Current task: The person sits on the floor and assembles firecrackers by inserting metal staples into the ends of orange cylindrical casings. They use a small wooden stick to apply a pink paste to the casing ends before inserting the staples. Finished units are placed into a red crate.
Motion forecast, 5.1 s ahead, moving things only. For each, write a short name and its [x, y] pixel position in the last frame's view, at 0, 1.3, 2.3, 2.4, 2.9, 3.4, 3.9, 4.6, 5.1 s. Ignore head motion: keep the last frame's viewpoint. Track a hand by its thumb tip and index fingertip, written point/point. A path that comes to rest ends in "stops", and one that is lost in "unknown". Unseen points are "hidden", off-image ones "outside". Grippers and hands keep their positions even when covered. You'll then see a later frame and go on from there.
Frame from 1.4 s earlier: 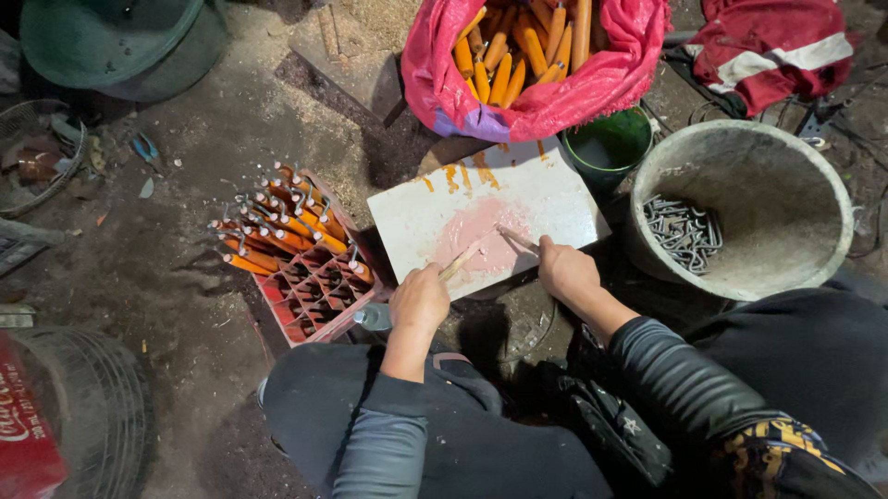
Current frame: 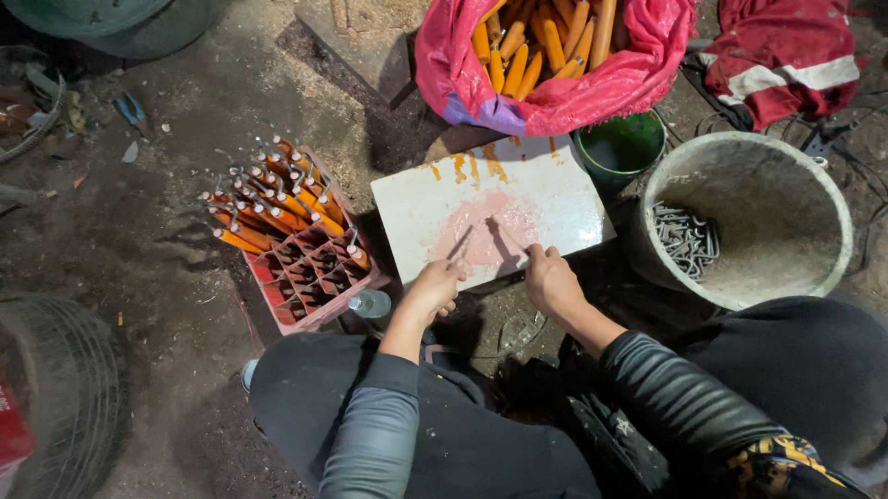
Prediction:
flat wooden mixing stick: [459, 245] [450, 230] hidden hidden hidden hidden hidden hidden hidden
wooden mixing stick with dark stain: [509, 240] [532, 238] hidden hidden hidden hidden hidden hidden hidden
left hand: [456, 266]/[460, 280] [454, 243]/[437, 217] [517, 84]/[506, 89] [527, 78]/[514, 87] [511, 78]/[510, 77] [510, 77]/[506, 73] [492, 74]/[488, 77] [511, 55]/[508, 46] [504, 61]/[493, 63]
right hand: [535, 265]/[535, 255] [559, 252]/[560, 237] [555, 212]/[564, 202] [554, 211]/[564, 201] [556, 214]/[565, 207] [558, 215]/[562, 204] [563, 217]/[561, 206] [561, 217]/[562, 203] [568, 213]/[564, 203]

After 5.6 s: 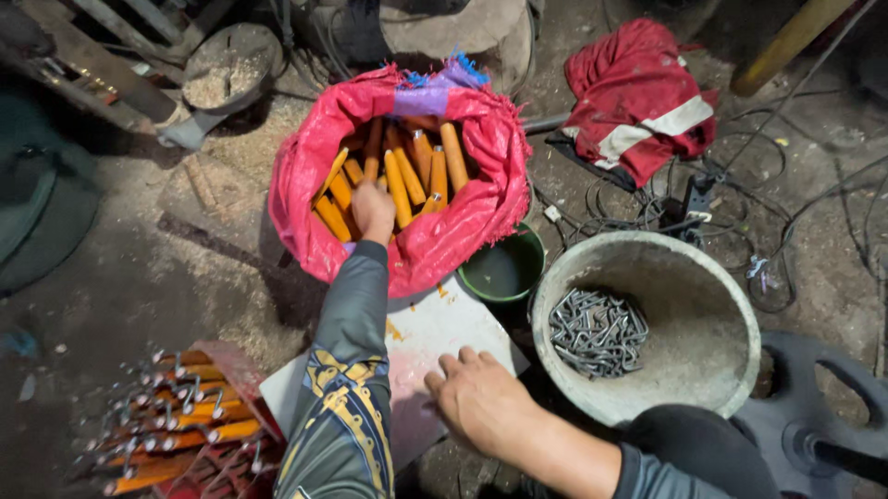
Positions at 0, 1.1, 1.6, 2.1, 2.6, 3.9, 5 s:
orange cylindrical casing (duller): [372, 173] [366, 342] hidden hidden hidden hidden hidden
orange cylindrical casing with metal collar: hidden hidden hidden [367, 193] [371, 198] outside [315, 475]
left hand: [382, 182]/[373, 185] [318, 286]/[338, 285] [385, 225]/[380, 233] [393, 220]/[390, 204] [347, 172]/[356, 156] outside/[370, 494] [328, 497]/[308, 485]
right hand: [437, 409]/[440, 389] [439, 458]/[458, 436] [432, 428]/[452, 404] [429, 414]/[442, 392] [454, 382]/[467, 360] [617, 303]/[617, 297] [439, 415]/[446, 409]

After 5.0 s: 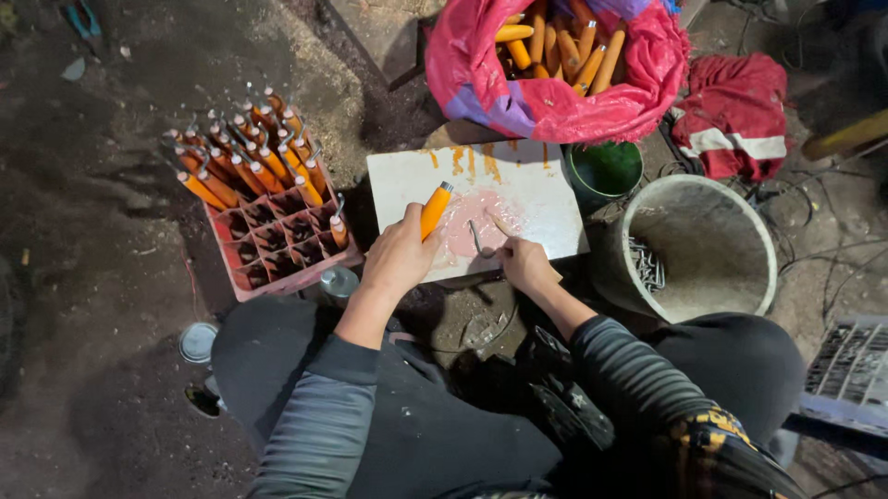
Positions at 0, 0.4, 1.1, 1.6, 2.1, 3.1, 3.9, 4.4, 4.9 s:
orange cylindrical casing with metal collar: [433, 212] [430, 209] [448, 220] [454, 226] [454, 224] [453, 211] [481, 237] [483, 250] [469, 261]
bent metal staple: [476, 238] [478, 238] [490, 239] [492, 242] [493, 239] [521, 200] [539, 223] [526, 247] [522, 241]
left hand: [439, 233]/[418, 220] [434, 232]/[415, 216] [453, 239]/[440, 218] [457, 245]/[450, 218] [457, 243]/[445, 217] [460, 228]/[450, 198] [483, 256]/[481, 224] [483, 266]/[484, 238] [470, 259]/[479, 254]
right hand: [500, 251]/[503, 252] [501, 253]/[502, 258] [508, 256]/[511, 254] [502, 250]/[508, 258] [511, 255]/[517, 249] [544, 227]/[540, 239] [557, 247]/[563, 245] [534, 262]/[544, 258] [531, 261]/[539, 259]

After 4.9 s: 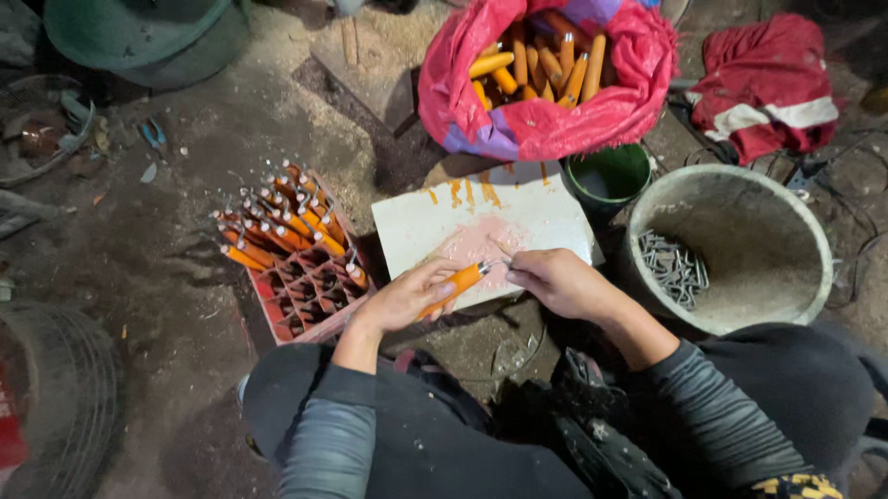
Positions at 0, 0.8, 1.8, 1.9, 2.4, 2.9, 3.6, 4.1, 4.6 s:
orange cylindrical casing with metal collar: [454, 288] [415, 244] [427, 248] [432, 248] [446, 247] [456, 265] [458, 291] [454, 298] [454, 299]
bent metal staple: [499, 262] [488, 282] [487, 232] [487, 232] [494, 247] [503, 249] [502, 273] [497, 277] [503, 273]
left hand: [453, 287]/[464, 280] [418, 256]/[406, 241] [436, 261]/[426, 240] [442, 261]/[433, 240] [459, 259]/[447, 238] [457, 276]/[459, 255] [462, 301]/[467, 288] [464, 283]/[475, 281] [466, 285]/[473, 297]
right hand: [511, 281]/[520, 277] [500, 288]/[499, 301] [514, 247]/[520, 268] [514, 247]/[520, 268] [514, 253]/[520, 274] [526, 263]/[539, 268] [518, 285]/[524, 281] [507, 289]/[518, 282] [530, 281]/[532, 275]

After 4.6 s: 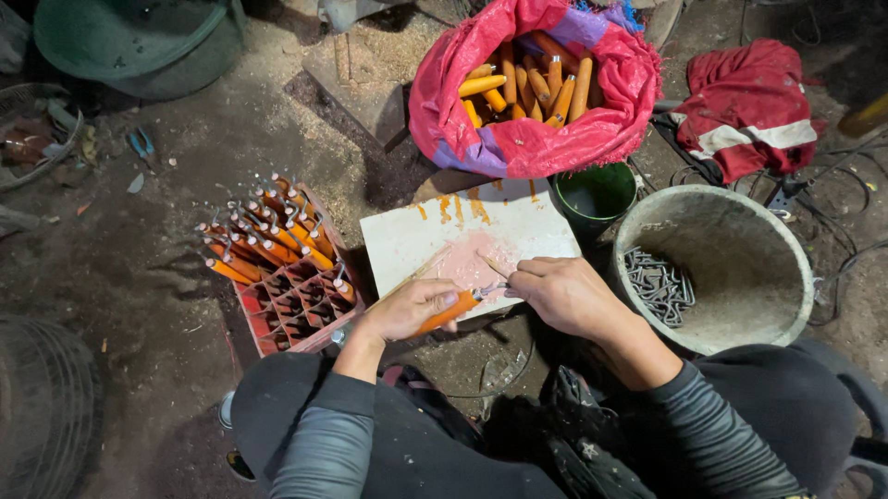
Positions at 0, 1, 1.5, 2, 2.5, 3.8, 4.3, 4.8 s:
orange cylindrical casing with metal collar: [445, 312] [438, 321] [448, 310] [470, 280] [480, 279] [460, 302] stops
bent metal staple: [494, 287] [492, 294] [486, 293] [444, 211] [458, 203] [422, 219] stops
left hand: [457, 298]/[464, 310] [455, 305]/[467, 310] [455, 292]/[468, 301] [458, 254]/[459, 249] [457, 251]/[452, 237] [472, 266]/[446, 239] stops
right hand: [521, 295]/[523, 289] [515, 302]/[521, 296] [501, 306]/[512, 299] [483, 278]/[493, 247] [464, 290]/[465, 282] [469, 289]/[441, 285] [473, 286]/[450, 307] [471, 290]/[448, 299]

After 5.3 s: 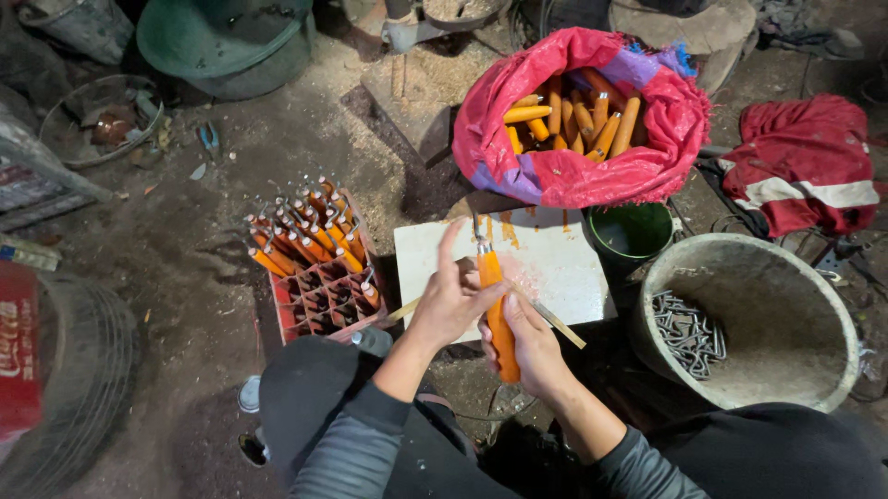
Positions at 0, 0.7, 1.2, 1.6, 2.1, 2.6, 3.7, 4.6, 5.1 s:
orange cylindrical casing with metal collar: [497, 312] [503, 301] [493, 307] [491, 303] [480, 304] [481, 307] [477, 304] [440, 301] [451, 306]
bent metal staple: [477, 226] [483, 224] [471, 233] [468, 230] [455, 238] [456, 235] [467, 253] [432, 255] [448, 264]
left hand: [500, 288]/[456, 224] [483, 274]/[456, 226] [495, 278]/[463, 230] [504, 283]/[466, 231] [496, 279]/[475, 255] [492, 275]/[477, 250] [501, 305]/[469, 248] [462, 296]/[443, 261] [473, 304]/[457, 270]
right hand: [513, 296]/[485, 305] [483, 308]/[484, 302] [473, 319]/[477, 308] [475, 323]/[475, 307] [469, 334]/[471, 315] [470, 331]/[470, 312] [472, 340]/[465, 308] [622, 234]/[622, 233] [615, 228]/[635, 224]

